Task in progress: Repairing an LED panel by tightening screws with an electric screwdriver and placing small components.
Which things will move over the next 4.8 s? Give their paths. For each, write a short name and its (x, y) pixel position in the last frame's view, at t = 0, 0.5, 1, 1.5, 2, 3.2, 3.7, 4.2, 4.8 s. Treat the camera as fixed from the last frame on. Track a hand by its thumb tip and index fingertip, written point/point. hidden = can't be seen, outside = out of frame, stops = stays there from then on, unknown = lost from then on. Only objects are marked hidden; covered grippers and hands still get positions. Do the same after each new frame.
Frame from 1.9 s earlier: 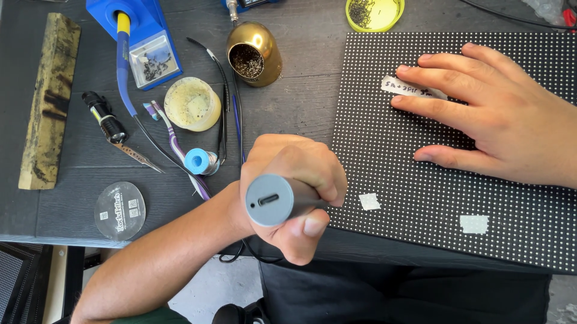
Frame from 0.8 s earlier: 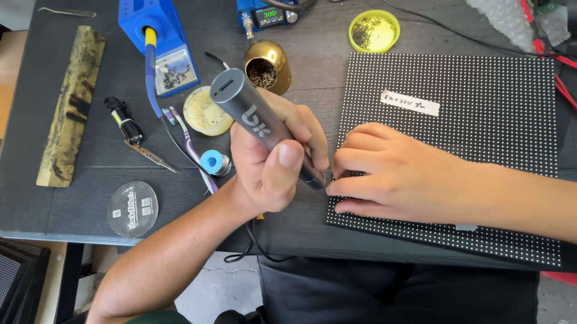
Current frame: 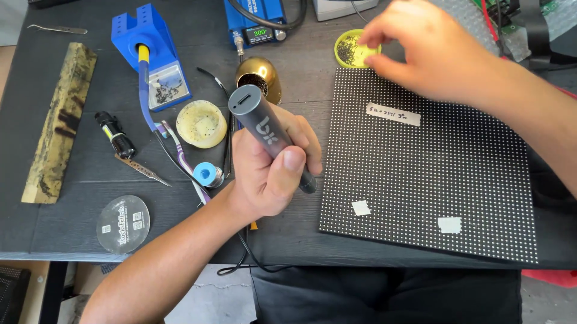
gray electric screwdriver: (272, 138) (305, 156) (311, 165) (321, 180) (336, 184) (360, 175) (360, 159) (353, 176) (326, 139)
left hand: (296, 149)/(301, 144) (330, 170)/(333, 154) (339, 180)/(339, 164) (349, 192)/(349, 176) (368, 197)/(368, 192) (369, 195)/(368, 191) (373, 183)/(369, 184) (373, 195)/(372, 189) (354, 161)/(358, 155)
right hand: (367, 65)/(363, 49) (354, 175)/(348, 141) (355, 176)/(350, 141) (356, 174)/(351, 140) (360, 176)/(355, 139) (367, 204)/(367, 195) (361, 204)/(369, 197) (355, 212)/(371, 201) (386, 69)/(397, 68)

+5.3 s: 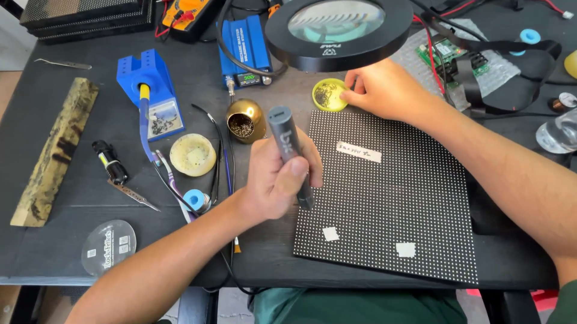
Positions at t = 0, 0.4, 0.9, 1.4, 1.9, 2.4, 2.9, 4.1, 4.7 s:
gray electric screwdriver: (291, 155) (298, 154) (327, 190) (333, 194) (332, 221) (331, 251) (336, 287) (313, 230) (289, 205)
yellow lid holding small screws: (331, 95) (332, 88) (353, 159) (355, 164) stops
left hand: (302, 161)/(315, 167) (312, 158)/(320, 167) (342, 205)/(346, 208) (360, 208)/(357, 219) (362, 237)/(354, 223) (361, 260)/(354, 241) (363, 287)/(354, 259) (349, 238)/(337, 221) (327, 219)/(318, 200)
right hand: (343, 98)/(350, 92) (356, 86)/(363, 95) (368, 150)/(361, 143) (378, 209)/(378, 200) (370, 229)/(368, 217) (370, 230)/(366, 216) (371, 230)/(365, 216) (358, 239)/(358, 225) (334, 222)/(341, 215)

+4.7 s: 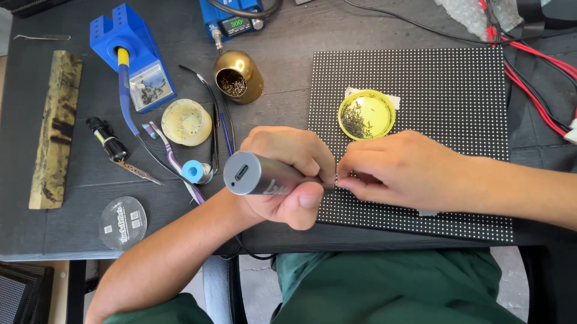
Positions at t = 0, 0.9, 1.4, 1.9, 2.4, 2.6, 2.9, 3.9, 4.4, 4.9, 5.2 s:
gray electric screwdriver: (273, 177) (323, 188) (353, 187) (345, 193) (358, 188) (364, 193) (350, 185) (328, 184) (333, 161) (361, 158) (365, 164)
left hand: (320, 191)/(311, 167) (359, 201)/(347, 181) (378, 200)/(372, 186) (375, 206)/(379, 186) (382, 203)/(379, 187) (384, 204)/(383, 188) (373, 199)/(373, 186) (362, 202)/(351, 188) (367, 178)/(367, 168) (406, 173)/(403, 186) (412, 182)/(408, 193)
right hand: (343, 185)/(350, 177) (388, 185)/(389, 174) (393, 191)/(394, 175) (376, 194)/(382, 187) (379, 195)/(381, 187) (377, 194)/(387, 187) (373, 196)/(384, 186) (358, 205)/(364, 194) (395, 127)/(387, 110) (408, 188)/(443, 164) (405, 188)/(438, 164)

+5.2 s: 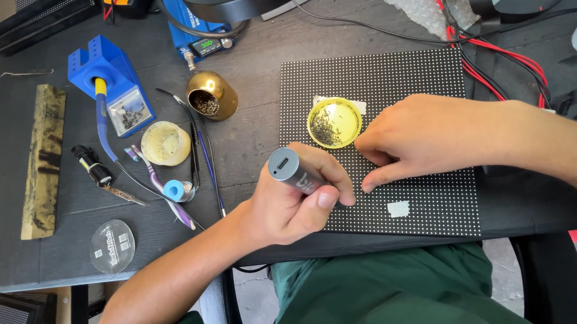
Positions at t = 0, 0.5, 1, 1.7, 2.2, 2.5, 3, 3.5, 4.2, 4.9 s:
gray electric screwdriver: (301, 176) (316, 194) (334, 203) (329, 197) (325, 201) (320, 201) (316, 198) (291, 207) (291, 194) (321, 192)
left hand: (334, 191)/(351, 199) (352, 207)/(351, 209) (359, 213)/(361, 201) (355, 208)/(357, 194) (351, 210)/(354, 199) (349, 209)/(353, 200) (347, 210)/(351, 200) (323, 220)/(326, 196) (325, 209)/(328, 187) (355, 210)/(359, 202)
right hand: (367, 190)/(396, 165) (368, 191)/(397, 164) (370, 189)/(398, 168) (355, 199)/(360, 195) (353, 204)/(357, 198) (354, 204)/(356, 198) (354, 205)/(357, 201) (346, 208)/(339, 202) (363, 149)/(386, 130) (372, 172)/(399, 146)

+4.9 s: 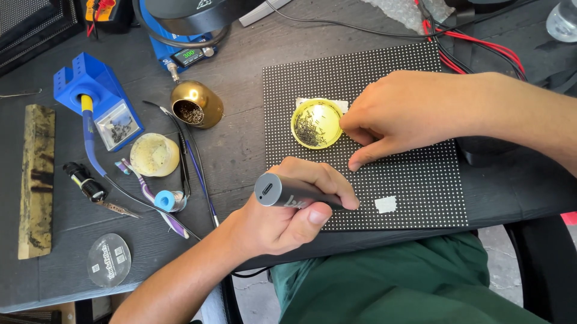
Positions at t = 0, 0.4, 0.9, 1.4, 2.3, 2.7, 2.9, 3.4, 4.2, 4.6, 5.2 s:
gray electric screwdriver: (296, 194) (307, 205) (386, 212) (379, 195) (381, 197) (379, 206) (381, 215) (339, 238) (371, 183) (366, 205) (374, 217)
left hand: (326, 211)/(336, 201) (341, 216)/(347, 196) (390, 226)/(393, 205) (384, 213)/(384, 200) (381, 213)/(385, 198) (380, 220)/(390, 199) (383, 225)/(391, 202) (372, 246)/(367, 212) (384, 203)/(379, 181) (378, 223)/(383, 206) (383, 233)/(386, 210)
right hand: (356, 170)/(380, 142) (355, 171)/(381, 143) (358, 170)/(383, 145) (372, 197)/(381, 186) (370, 208)/(372, 199) (371, 204)/(369, 201) (370, 209)/(370, 200) (352, 203)/(359, 191) (370, 154)/(393, 122) (371, 159)/(392, 121) (372, 158)/(392, 122)

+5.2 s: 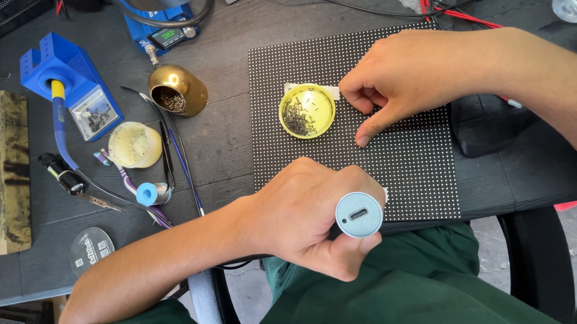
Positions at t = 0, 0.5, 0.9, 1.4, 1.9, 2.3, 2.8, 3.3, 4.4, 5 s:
gray electric screwdriver: (358, 213) (359, 240) (360, 253) (359, 261) (360, 260) (358, 258) (354, 261) (303, 267) (297, 235) (304, 234)
left hand: (367, 230)/(371, 206) (365, 252)/(368, 229) (368, 260)/(368, 236) (370, 276)/(370, 239) (368, 269)/(369, 239) (364, 265)/(370, 242) (367, 277)/(369, 241) (341, 274)/(340, 239) (326, 241)/(320, 227) (333, 243)/(328, 224)
right hand: (360, 148)/(382, 109) (361, 147)/(381, 108) (360, 147)/(383, 121) (357, 222)/(361, 213) (354, 216)/(363, 211) (351, 218)/(358, 213) (352, 221)/(359, 215) (337, 201)/(344, 190) (353, 166)/(381, 135) (354, 167)/(382, 135)

